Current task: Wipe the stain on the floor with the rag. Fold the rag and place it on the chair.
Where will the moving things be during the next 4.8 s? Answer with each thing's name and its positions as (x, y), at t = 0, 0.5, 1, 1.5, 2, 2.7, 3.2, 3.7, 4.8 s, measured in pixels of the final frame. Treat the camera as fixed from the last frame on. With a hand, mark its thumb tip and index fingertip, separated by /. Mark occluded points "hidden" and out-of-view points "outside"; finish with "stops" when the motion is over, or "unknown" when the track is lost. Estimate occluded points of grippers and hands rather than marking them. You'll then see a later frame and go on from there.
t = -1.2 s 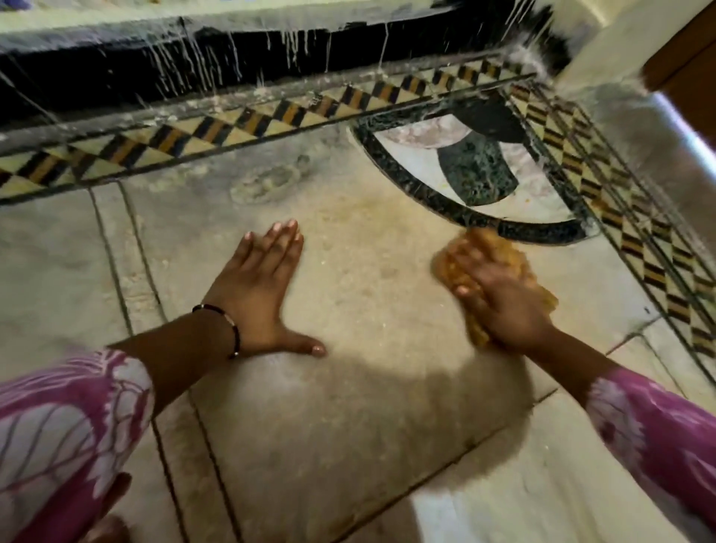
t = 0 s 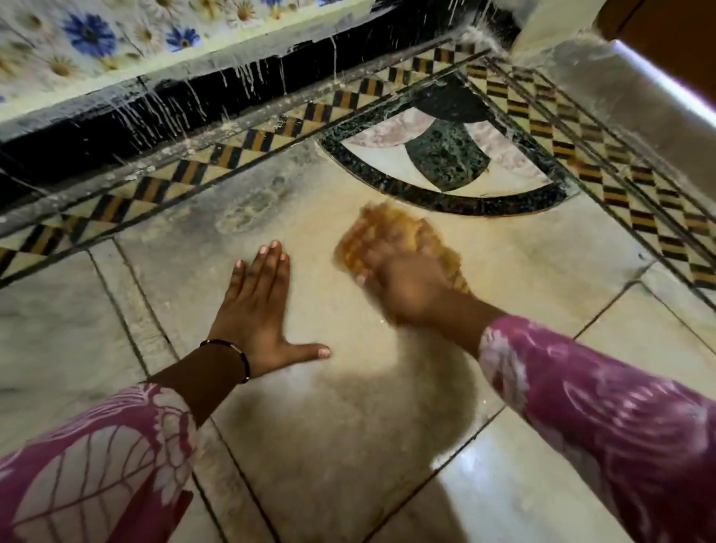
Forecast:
orange-brown patterned rag: (401, 255) (484, 212) (502, 268) (478, 535) hidden hidden hidden hidden hidden
left hand: (334, 347)/(286, 248) (424, 334)/(389, 247) (421, 337)/(387, 249) (453, 327)/(396, 254) unknown
right hand: (364, 266)/(357, 234) (448, 210)/(451, 185) (458, 288)/(446, 248) (499, 512)/(474, 451) unknown

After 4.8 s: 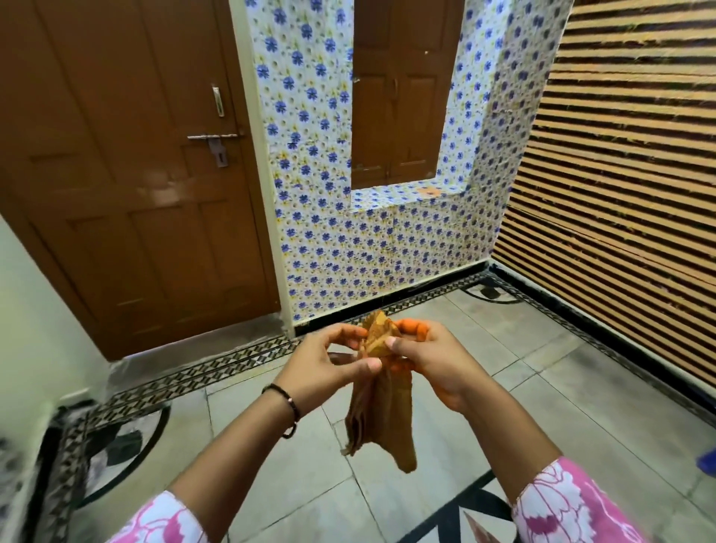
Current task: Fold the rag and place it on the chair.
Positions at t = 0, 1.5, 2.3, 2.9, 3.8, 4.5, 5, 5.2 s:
orange-brown patterned rag: (383, 392) (238, 344) (276, 362) (296, 347) (704, 352) outside outside outside
left hand: (378, 361)/(370, 337) (217, 257)/(216, 234) (228, 342)/(242, 348) (245, 314)/(252, 299) (666, 287)/(685, 325) outside outside outside
right hand: (385, 340)/(372, 337) (283, 344)/(302, 311) (284, 326)/(276, 319) (340, 311)/(328, 288) outside outside outside outside

